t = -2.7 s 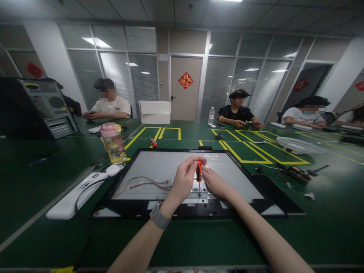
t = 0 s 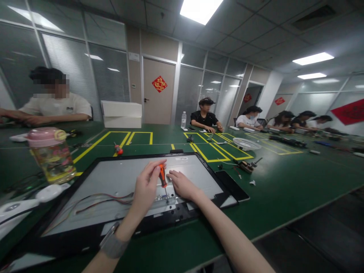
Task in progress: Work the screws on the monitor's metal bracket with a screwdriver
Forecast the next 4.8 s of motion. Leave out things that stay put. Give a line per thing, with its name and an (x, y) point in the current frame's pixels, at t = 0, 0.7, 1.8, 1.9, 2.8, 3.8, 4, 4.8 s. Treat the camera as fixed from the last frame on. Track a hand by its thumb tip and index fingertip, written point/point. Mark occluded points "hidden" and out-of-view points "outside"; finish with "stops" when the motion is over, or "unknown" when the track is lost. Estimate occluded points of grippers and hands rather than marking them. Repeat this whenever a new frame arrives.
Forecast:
orange and black screwdriver: (164, 181) (165, 183) (165, 182) (164, 184) (163, 183) (162, 184) (147, 177) (147, 183)
left hand: (161, 166)/(167, 162) (165, 169)/(169, 164) (166, 169)/(172, 164) (167, 170)/(170, 165) (163, 167)/(168, 163) (163, 172)/(163, 164) (147, 162)/(142, 158) (154, 170)/(151, 165)

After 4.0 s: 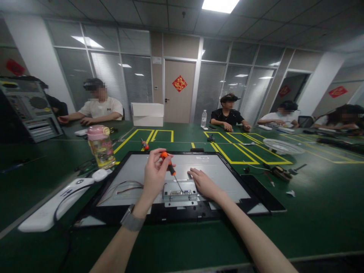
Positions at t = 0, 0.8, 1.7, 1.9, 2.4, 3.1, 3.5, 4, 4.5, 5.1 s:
orange and black screwdriver: (172, 171) (171, 176) (170, 178) stops
left hand: (172, 157)/(167, 153) (177, 165)/(174, 160) (173, 162)/(177, 160) (171, 161)/(176, 161) (169, 159)/(173, 157) (167, 157)/(173, 155) (168, 157)/(173, 157) (169, 160)/(176, 156) (168, 159)/(174, 158) (173, 161)/(174, 161)

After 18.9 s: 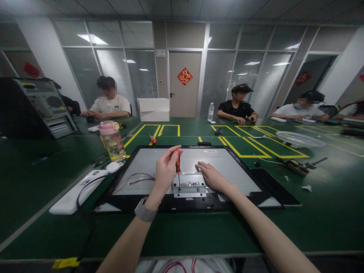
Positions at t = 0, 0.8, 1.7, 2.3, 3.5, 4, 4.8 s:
orange and black screwdriver: (178, 168) (179, 165) (190, 170) (194, 169) (191, 170) stops
left hand: (177, 152)/(181, 148) (183, 156)/(182, 146) (193, 163)/(191, 154) (196, 164)/(197, 154) (185, 156)/(190, 154) (183, 155)/(187, 152) (187, 157)/(190, 154)
right hand: (202, 171)/(195, 166) (202, 171)/(195, 166) (206, 194)/(196, 172) stops

